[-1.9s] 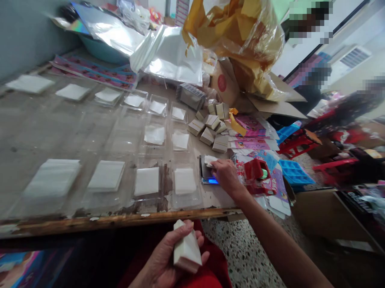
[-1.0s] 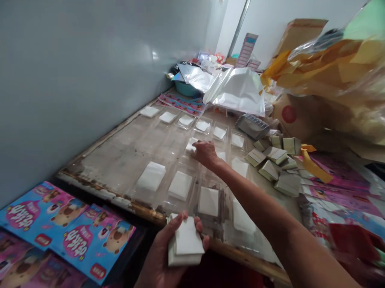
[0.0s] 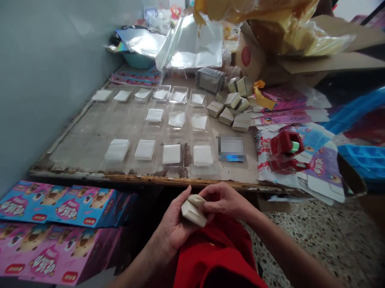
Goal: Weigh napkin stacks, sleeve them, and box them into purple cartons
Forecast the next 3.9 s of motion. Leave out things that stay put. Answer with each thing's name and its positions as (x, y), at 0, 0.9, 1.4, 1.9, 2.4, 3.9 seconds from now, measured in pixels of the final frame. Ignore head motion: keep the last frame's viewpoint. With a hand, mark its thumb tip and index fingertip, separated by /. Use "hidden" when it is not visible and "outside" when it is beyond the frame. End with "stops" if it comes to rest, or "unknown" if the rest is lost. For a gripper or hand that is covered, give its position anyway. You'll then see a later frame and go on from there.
thick white napkin stack: (194, 211) (191, 206) (189, 205) (192, 200) (195, 202) (196, 208)
left hand: (194, 187)/(204, 192) (191, 186)/(199, 189) (188, 185)/(198, 187) (193, 182)/(196, 183) (197, 183)/(198, 184) (197, 187)/(194, 195)
right hand: (201, 210)/(196, 206) (198, 203)/(192, 201) (198, 201)/(188, 196) (240, 139)/(238, 136) (234, 151)/(235, 143) (203, 212)/(197, 204)

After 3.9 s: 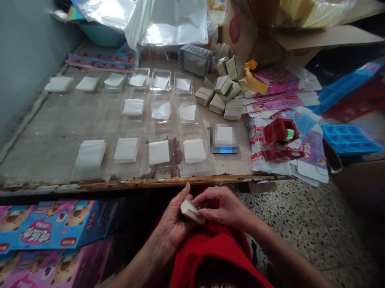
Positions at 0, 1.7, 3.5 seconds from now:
left hand: (190, 187)/(188, 197) (193, 188)/(201, 192) (198, 186)/(194, 191)
right hand: (199, 215)/(192, 208) (199, 202)/(193, 202) (210, 179)/(208, 174)

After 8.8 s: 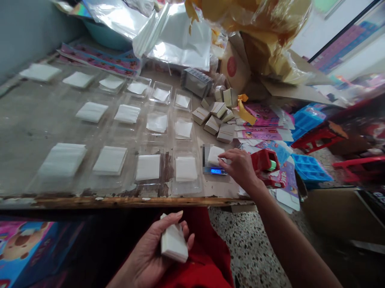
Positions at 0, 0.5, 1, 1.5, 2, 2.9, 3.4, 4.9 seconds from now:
thick white napkin stack: (174, 242) (174, 236) (176, 236) (178, 235) (179, 235) (176, 240) (179, 243) (179, 244)
left hand: (180, 216)/(176, 215) (181, 212)/(178, 211) (183, 212)/(178, 212) (184, 212)/(178, 211) (185, 211)/(181, 211) (180, 216)/(187, 207) (179, 214)/(187, 204) (184, 233)/(185, 217)
right hand: (221, 159)/(218, 159) (218, 162)/(217, 163) (217, 162)/(217, 163) (218, 162)/(217, 165) (218, 160)/(217, 164) (195, 250)/(181, 255) (209, 238)/(203, 244) unknown

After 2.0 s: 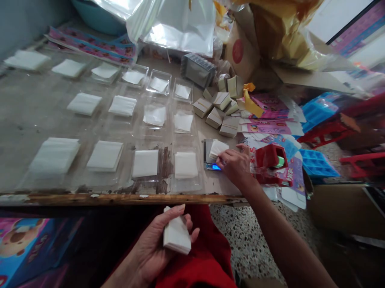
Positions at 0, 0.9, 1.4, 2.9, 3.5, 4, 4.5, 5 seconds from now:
thick white napkin stack: (177, 234) (173, 242) (176, 244) (177, 245) (172, 225) (174, 225) (180, 218) (174, 231)
left hand: (184, 209)/(179, 209) (178, 217)/(186, 207) (177, 213)/(186, 202) (182, 233)/(183, 216) (180, 212)/(181, 199) (182, 213)/(183, 198) (186, 203)/(189, 188) (179, 209)/(183, 197)
right hand: (220, 156)/(219, 159) (193, 253)/(177, 261) (208, 241)/(201, 248) unknown

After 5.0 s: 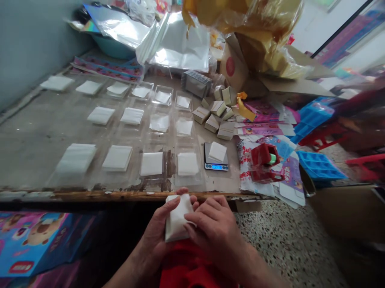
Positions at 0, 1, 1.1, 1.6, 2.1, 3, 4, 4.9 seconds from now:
thick white napkin stack: (178, 218) (179, 215) (179, 214) (182, 216) (179, 224) (180, 228) (136, 221) (111, 233)
small white napkin stack: (218, 151) (218, 151) (218, 151) (218, 151) (218, 151) (217, 152) (172, 136) (56, 114)
left hand: (182, 200)/(186, 191) (184, 197)/(185, 193) (184, 196)/(185, 192) (189, 199)/(189, 191) (180, 203)/(185, 194) (190, 218)/(190, 198) (133, 215)/(141, 193) unknown
right hand: (187, 218)/(187, 222) (219, 154)/(219, 157) (219, 154)/(219, 157) (220, 178)/(218, 179) (194, 224)/(192, 225) (222, 163)/(221, 158) (167, 135)/(168, 133) (54, 118)/(54, 113)

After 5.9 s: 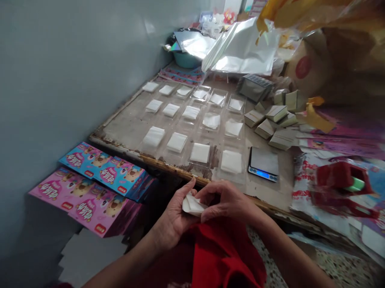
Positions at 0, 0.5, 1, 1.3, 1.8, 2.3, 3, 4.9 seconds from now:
thick white napkin stack: (194, 205) (197, 207) (198, 212) (201, 215) (197, 211) (202, 213) (205, 215) (213, 212)
small white napkin stack: hidden hidden hidden hidden hidden hidden (217, 201) (272, 154)
left hand: (195, 180)/(194, 192) (199, 183)/(200, 192) (200, 186)/(193, 199) (202, 188)/(196, 200) (199, 187)/(196, 200) (200, 188)/(197, 202) (209, 187)/(216, 197) (222, 193)/(215, 196)
right hand: (202, 222)/(197, 201) (207, 213)/(200, 202) (207, 213)/(201, 209) (210, 216)/(204, 212) (205, 219)/(201, 213) (208, 214)/(203, 213) (223, 201)/(217, 202) (253, 196)/(251, 192)

